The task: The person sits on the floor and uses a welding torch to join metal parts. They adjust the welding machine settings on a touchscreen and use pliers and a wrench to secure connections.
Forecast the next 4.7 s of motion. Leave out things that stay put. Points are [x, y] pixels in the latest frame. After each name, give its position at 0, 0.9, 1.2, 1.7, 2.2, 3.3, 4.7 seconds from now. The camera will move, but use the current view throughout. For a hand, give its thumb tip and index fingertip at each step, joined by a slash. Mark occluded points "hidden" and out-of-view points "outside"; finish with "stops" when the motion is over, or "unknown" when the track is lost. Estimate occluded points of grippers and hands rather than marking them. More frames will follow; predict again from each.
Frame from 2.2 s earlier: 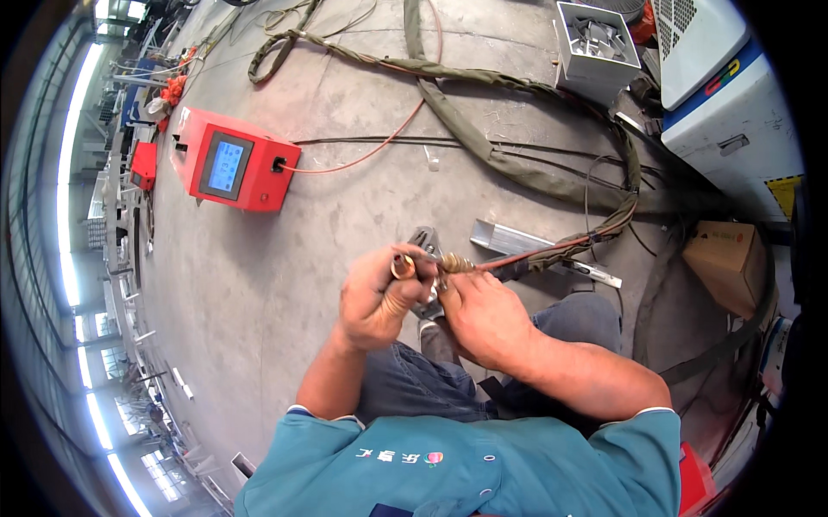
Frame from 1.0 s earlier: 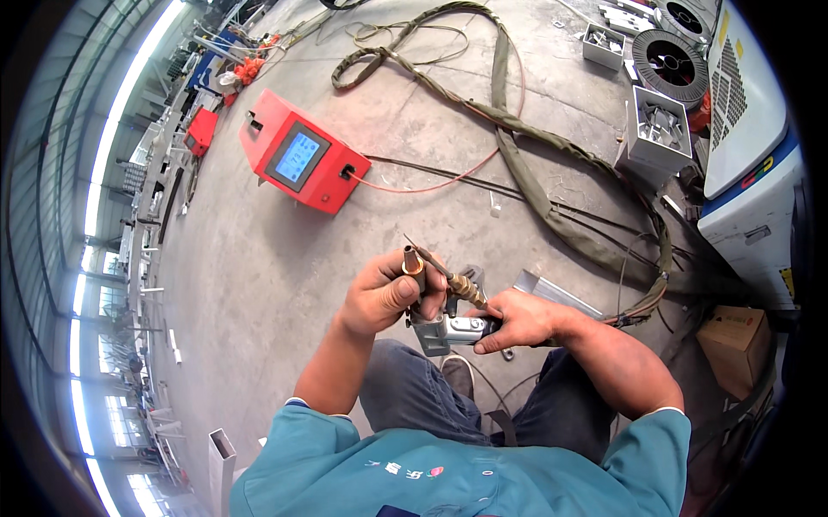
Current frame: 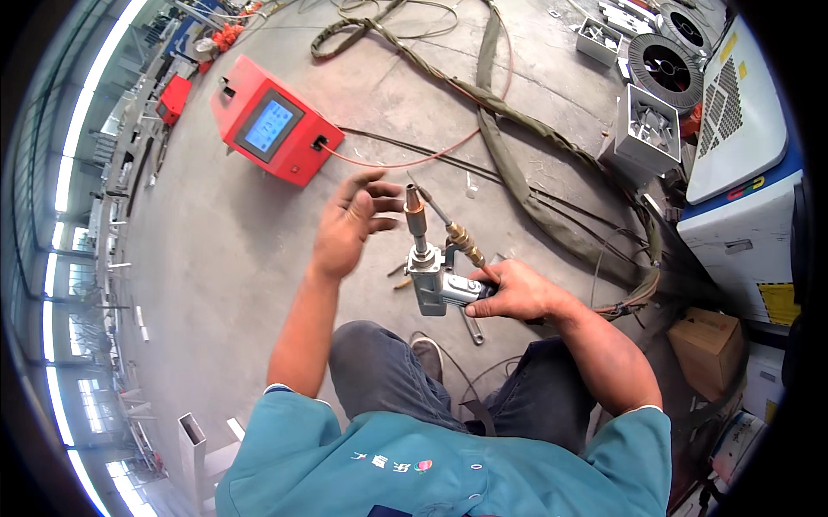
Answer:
handheld welding torch with copper nozzle: [436, 278] [495, 286] [486, 278] [458, 264] [451, 263] [444, 270] [443, 275]
silver adjustable wrench: [466, 314] [447, 287] [400, 285] [360, 288] [348, 304] [368, 326] [373, 341]
left hand: [375, 200]/[391, 187] [449, 296]/[441, 285] [401, 295]/[414, 284] [364, 283]/[378, 280] [359, 296]/[373, 299] [397, 299]/[397, 321] [392, 306]/[402, 329]
right hand: [470, 312]/[466, 287] [518, 317]/[517, 292] [513, 312]/[515, 288] [492, 302]/[495, 278] [487, 300]/[489, 277] [480, 302]/[480, 273] [476, 304]/[473, 274]

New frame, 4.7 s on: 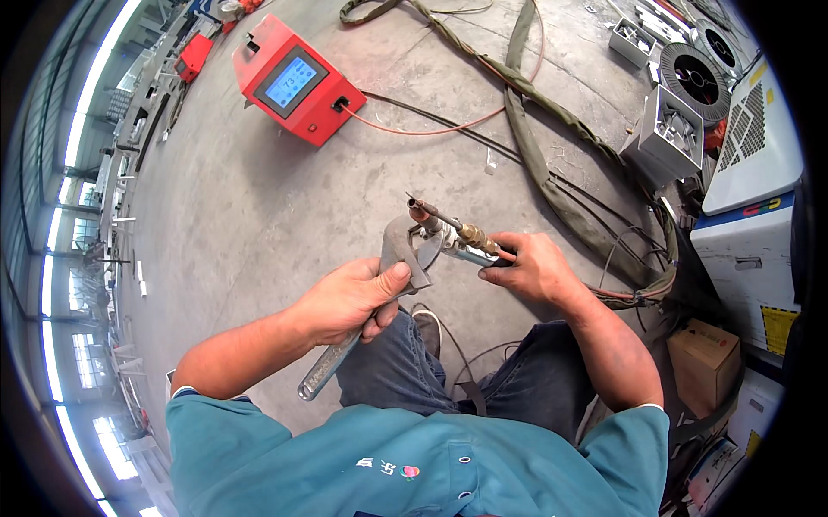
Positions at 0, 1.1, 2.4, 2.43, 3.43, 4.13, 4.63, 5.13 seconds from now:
handheld welding torch with copper nozzle: [455, 243] [462, 240] [486, 233] [484, 230] [473, 229] [466, 238] [466, 231] [460, 233]
silver adjustable wrench: [375, 304] [384, 314] [416, 325] [427, 325] [355, 267] [340, 241] [349, 244] [355, 248]
left hand: [402, 264]/[409, 291] [417, 268]/[420, 293] [458, 257]/[458, 278] [461, 254]/[461, 275] [404, 247]/[390, 263] [386, 246]/[364, 252] [397, 244]/[377, 256] [402, 248]/[385, 261]
right hand: [486, 276]/[486, 246] [489, 270]/[486, 240] [497, 260]/[503, 233] [494, 259]/[501, 232] [492, 265]/[500, 242] [493, 271]/[501, 244] [492, 265]/[493, 234] [491, 264]/[491, 236]

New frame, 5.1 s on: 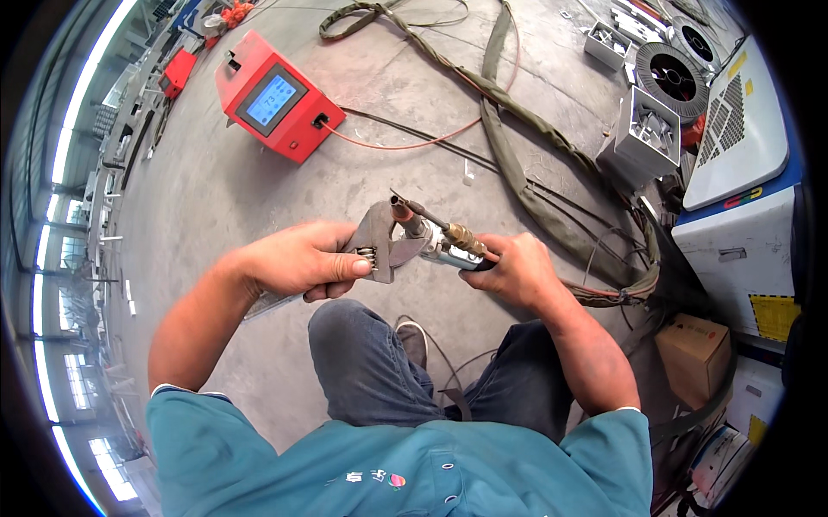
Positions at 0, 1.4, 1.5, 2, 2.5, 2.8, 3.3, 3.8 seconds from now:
handheld welding torch with copper nozzle: [437, 246] [443, 249] [449, 256] [440, 267] [439, 273] [439, 272] [436, 271] [431, 272]
silver adjustable wrench: [334, 265] [348, 275] [369, 297] [384, 312] stops
left hand: [378, 263]/[364, 276] [353, 290]/[346, 280] [365, 307]/[361, 295] [422, 282]/[436, 224] [436, 276]/[444, 242] [441, 274]/[445, 237] [401, 247]/[426, 191] [407, 244]/[423, 215]
right hand: [468, 274]/[468, 246] [477, 283]/[484, 260] [481, 289]/[488, 265] [473, 300]/[485, 281] [473, 304]/[483, 284] stops

